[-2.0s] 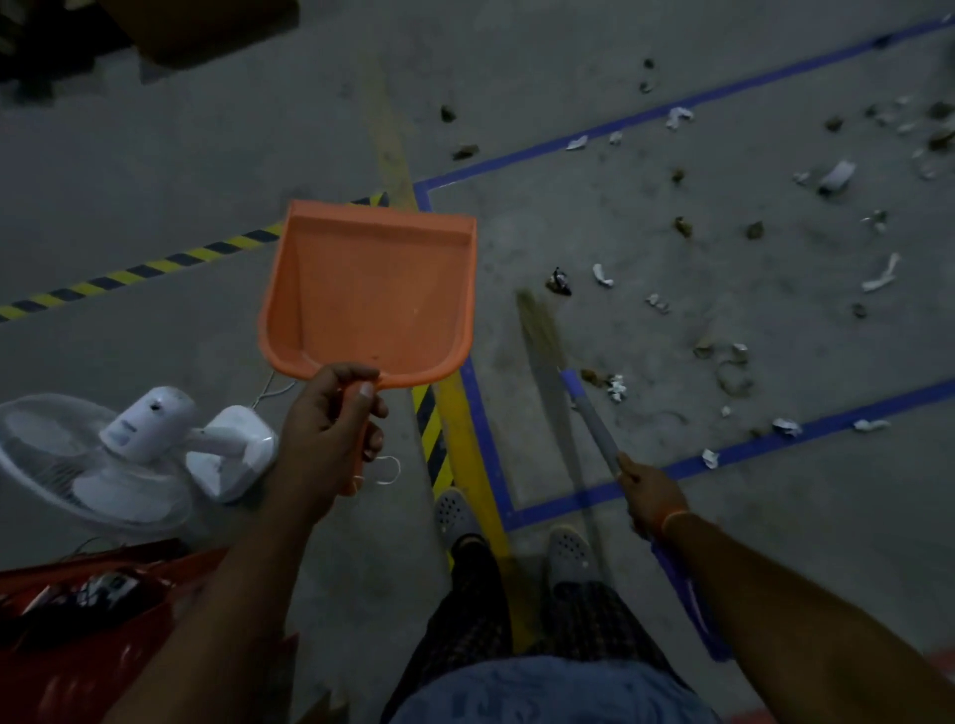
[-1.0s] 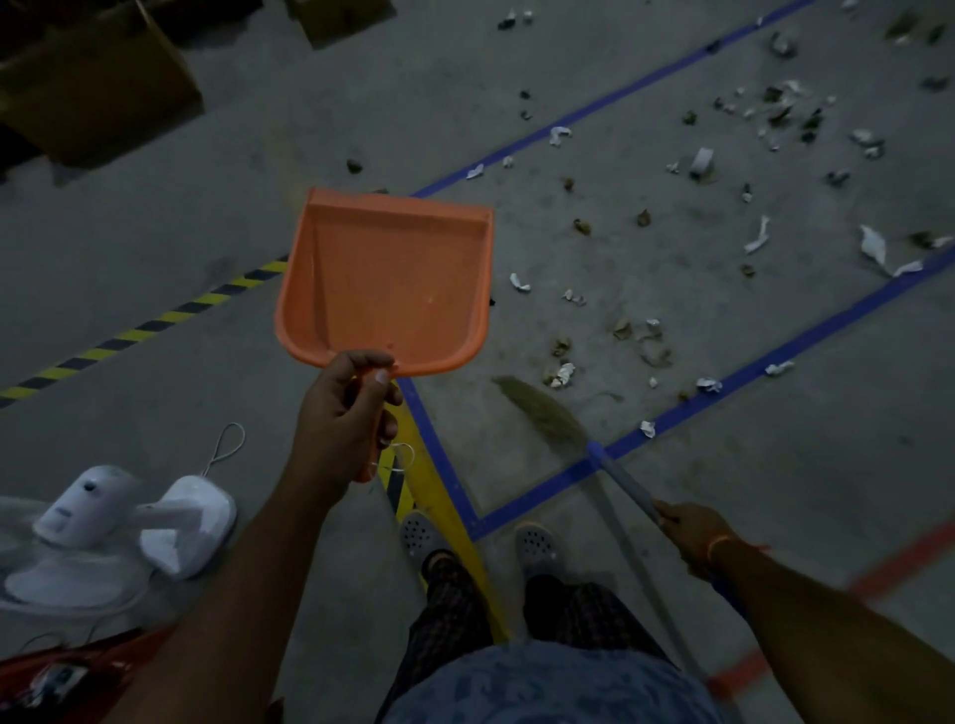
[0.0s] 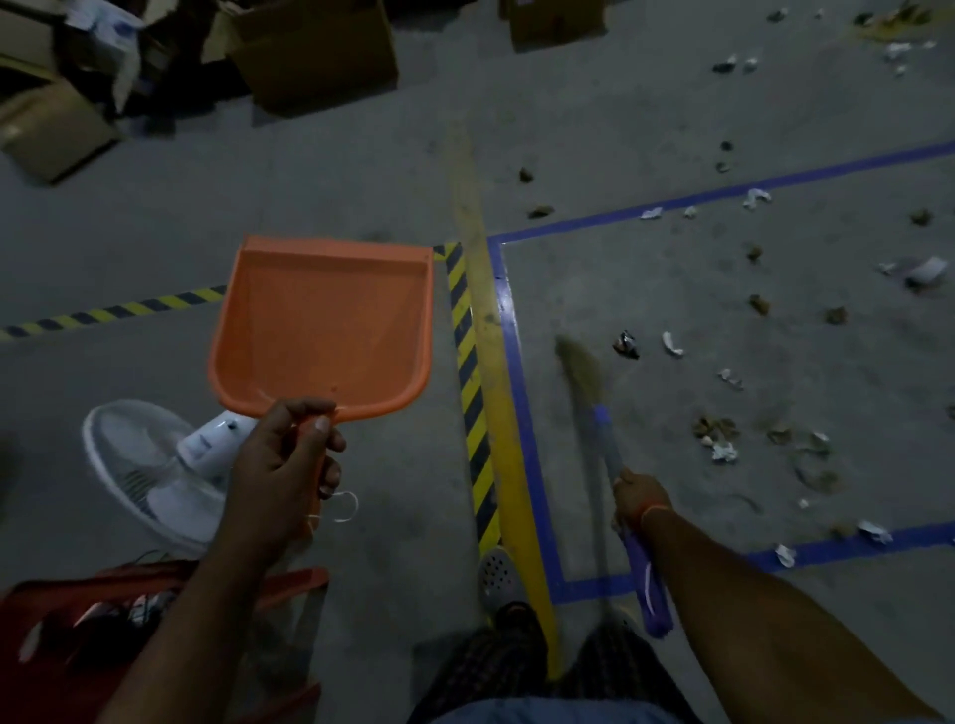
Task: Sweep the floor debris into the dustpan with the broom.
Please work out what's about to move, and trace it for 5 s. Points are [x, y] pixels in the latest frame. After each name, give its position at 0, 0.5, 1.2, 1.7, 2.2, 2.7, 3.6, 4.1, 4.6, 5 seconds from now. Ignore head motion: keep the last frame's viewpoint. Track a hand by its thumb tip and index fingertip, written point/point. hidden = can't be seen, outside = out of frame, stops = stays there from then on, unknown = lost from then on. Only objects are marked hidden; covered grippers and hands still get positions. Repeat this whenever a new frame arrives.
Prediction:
orange plastic dustpan: [325, 334] [273, 221] [288, 49] outside outside outside outside outside outside outside
grass broom with purple handle: [610, 452] [498, 355] [504, 217] [482, 157] [468, 112] [562, 126] [615, 102] outside outside outside
left hand: [324, 418]/[333, 409] [274, 295]/[285, 292] [287, 108]/[294, 106] [300, 38]/[308, 37] outside outside outside outside outside outside
right hand: [617, 483]/[617, 483] [507, 378]/[506, 384] [493, 239]/[496, 254] [461, 174]/[472, 184] [459, 125]/[459, 140] [538, 132]/[538, 151] [588, 107]/[598, 122] outside/[612, 13] outside/[687, 12] outside

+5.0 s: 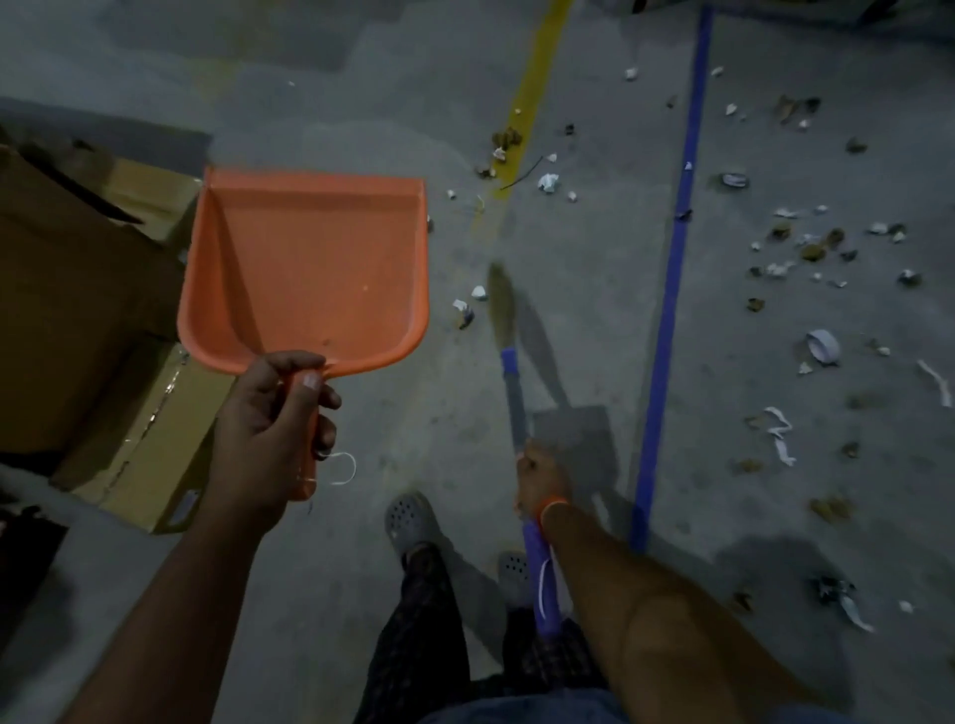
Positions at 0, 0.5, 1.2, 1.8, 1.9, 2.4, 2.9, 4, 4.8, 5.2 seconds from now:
orange plastic dustpan: [307, 279] [184, 183] [170, 70] outside outside outside outside outside outside outside
grass broom with purple handle: [518, 418] [472, 349] [360, 302] [429, 221] [423, 212] [438, 177] [430, 119] [500, 50] [540, 38] outside
small white paper wad: [479, 293] [506, 265] [593, 223] stops
left hand: [314, 375]/[324, 366] [181, 264]/[195, 257] [176, 145]/[184, 137] [226, 67]/[233, 62] [231, 50]/[238, 49] outside outside outside outside outside
right hand: [523, 455]/[522, 441] [446, 372]/[463, 374] [369, 315]/[374, 335] [423, 245]/[430, 244] [420, 236]/[426, 236] [430, 192]/[436, 202] [415, 137]/[418, 150] [483, 67]/[482, 80] [520, 48]/[524, 62] [483, 11]/[484, 11]

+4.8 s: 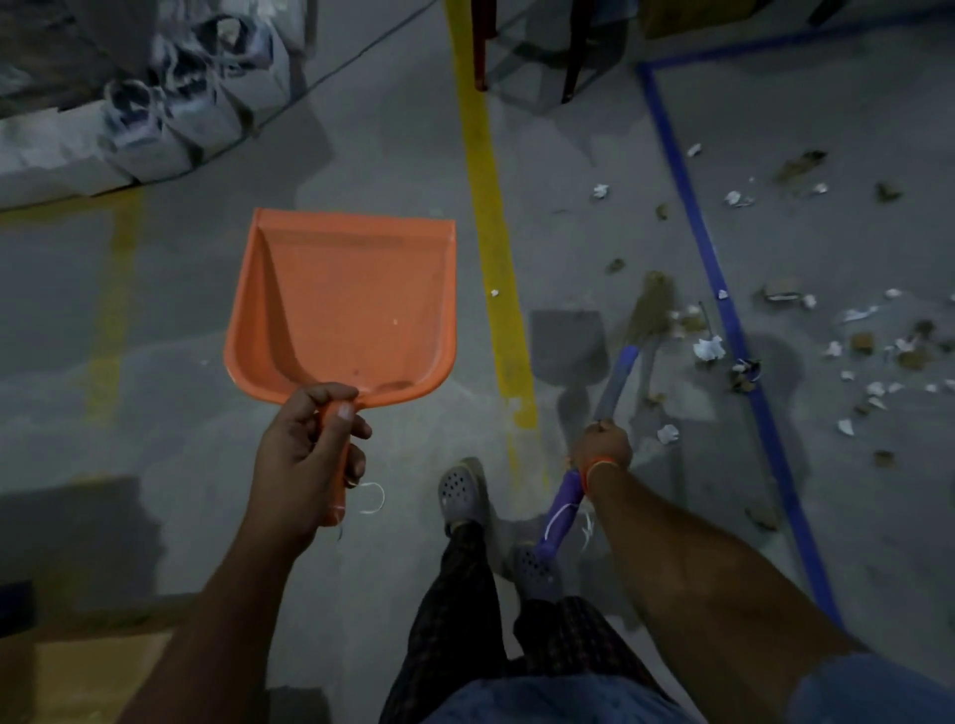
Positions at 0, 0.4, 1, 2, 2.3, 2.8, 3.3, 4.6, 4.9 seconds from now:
orange plastic dustpan: [345, 315] [340, 209] [366, 151] [642, 31] [659, 37] [658, 112] [894, 220] outside outside
grass broom with purple handle: [609, 400] [509, 351] [582, 339] [700, 327] [728, 342] [712, 482] [836, 574] [912, 510] [907, 424]
small white paper wad: [668, 433] [668, 433] [668, 433] [668, 433] [668, 433] [668, 433] [668, 433] [802, 448] [799, 447]
left hand: [346, 407]/[353, 399] [332, 300]/[340, 295] [349, 232]/[359, 230] [603, 106]/[605, 108] [613, 121]/[618, 122] [603, 200]/[615, 198] [824, 321]/[831, 316] [929, 222]/[930, 215] [890, 107]/[888, 104]
right hand: [591, 434]/[596, 437] [506, 384]/[503, 374] [572, 359]/[573, 366] [691, 343]/[686, 350] [722, 377]/[729, 362] [715, 520]/[727, 509] [864, 642]/[860, 610] [887, 547]/[881, 548] [878, 465]/[865, 466]

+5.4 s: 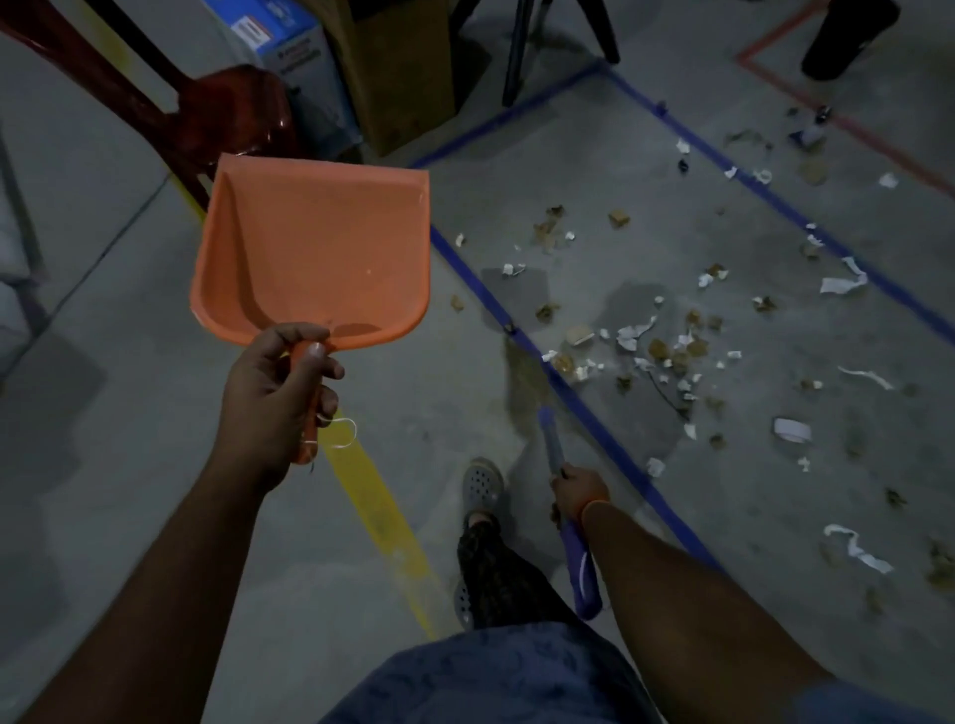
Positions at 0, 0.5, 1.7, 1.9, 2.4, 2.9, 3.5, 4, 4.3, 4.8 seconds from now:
orange plastic dustpan: [315, 258] [316, 107] [260, 49] [283, 38] [314, 27] outside outside outside outside outside
grass broom with purple handle: [555, 454] [577, 361] [463, 318] [512, 307] [498, 340] [474, 269] [471, 236] [553, 213] [498, 203] [574, 216]
left hand: [319, 348]/[325, 336] [319, 186]/[324, 178] [247, 115]/[257, 117] [271, 106]/[280, 108] [300, 98]/[310, 96] [276, 69]/[286, 69] [331, 19]/[339, 20] outside outside outside
right hand: [555, 483]/[552, 486] [560, 391]/[560, 398] [452, 342]/[453, 348] [492, 327]/[494, 340] [486, 362]/[492, 364] [466, 296]/[465, 298] [461, 250]/[464, 259] [537, 239]/[536, 243] [491, 222]/[495, 226] [549, 226]/[549, 239]

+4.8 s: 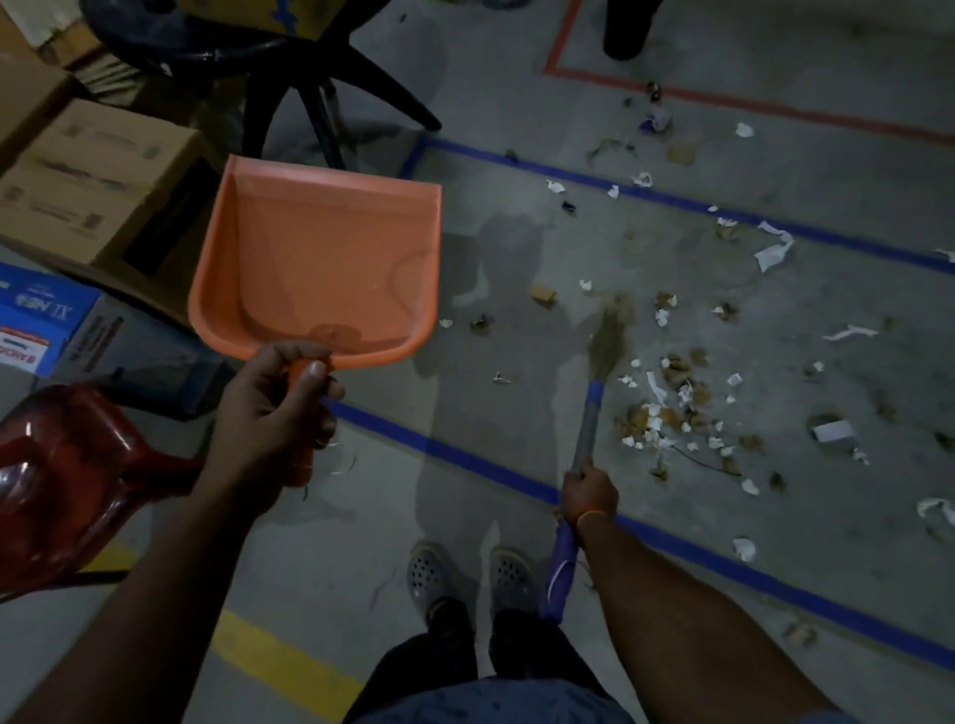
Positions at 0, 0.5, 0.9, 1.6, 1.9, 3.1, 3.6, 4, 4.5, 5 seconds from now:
orange plastic dustpan: [319, 270] [291, 206] [270, 212] [414, 210] [447, 219] [381, 190] [326, 103] outside outside outside
grass broom with purple handle: [585, 440] [452, 406] [503, 384] [563, 406] [543, 462] [559, 459] [532, 358] [565, 296] [607, 238] [536, 156]
left hand: [318, 366]/[327, 356] [286, 303]/[295, 296] [260, 303]/[270, 294] [389, 299]/[396, 296] [418, 310]/[426, 309] [363, 283]/[371, 279] [310, 193]/[316, 190] [371, 75]/[380, 68] outside outside
right hand: [568, 474]/[572, 481] [452, 435]/[459, 432] [489, 408]/[493, 416] [552, 448]/[563, 437] [548, 496]/[552, 496] [546, 496]/[549, 504] [520, 375]/[530, 382] [545, 319]/[547, 331] [580, 250]/[580, 264] [521, 177]/[522, 189]

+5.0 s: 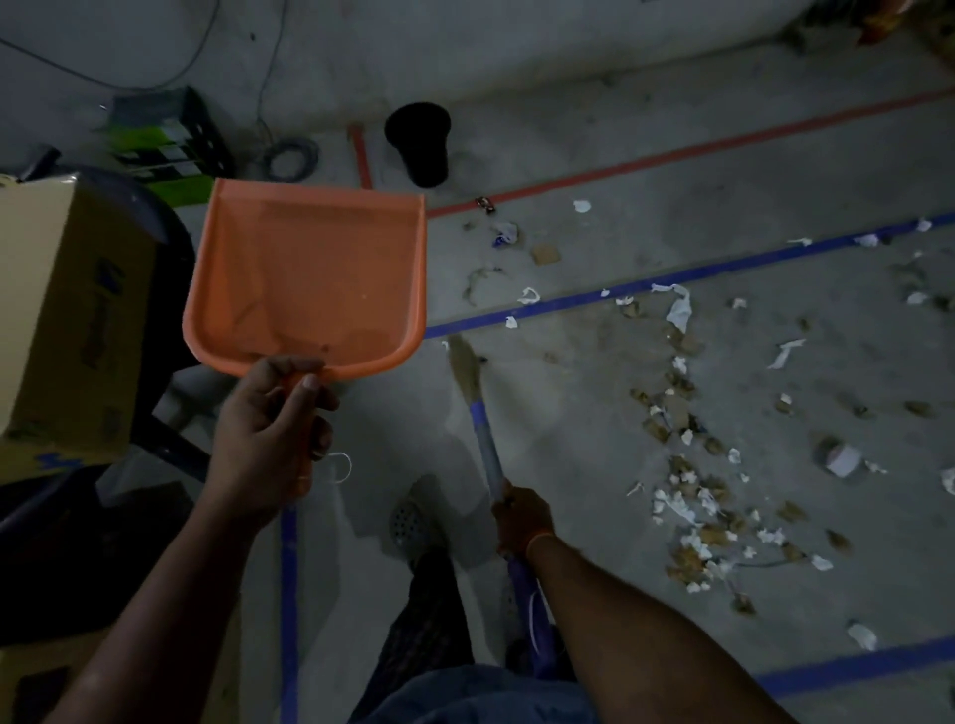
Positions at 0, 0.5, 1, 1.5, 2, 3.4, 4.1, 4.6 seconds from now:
orange plastic dustpan: [309, 287] [157, 237] [197, 223] [302, 141] [352, 91] outside outside outside
grass broom with purple handle: [491, 460] [377, 385] [417, 383] [485, 351] [543, 344] [448, 213] [474, 179] [473, 158]
square cardboard piece: [545, 254] [545, 254] [545, 254] [545, 254] [545, 254] [545, 254] [554, 206] [582, 153]
left hand: [311, 379]/[319, 366] [162, 322]/[171, 314] [196, 292]/[204, 285] [293, 211]/[298, 204] [341, 161]/[347, 157] [276, 53]/[283, 51] [337, 2]/[343, 3] outside
right hand: [495, 506]/[497, 504] [376, 417]/[385, 410] [405, 409]/[413, 416] [469, 379]/[475, 389] [514, 356]/[509, 374] [429, 234]/[433, 246] [458, 188]/[456, 200] [458, 167]/[462, 183]

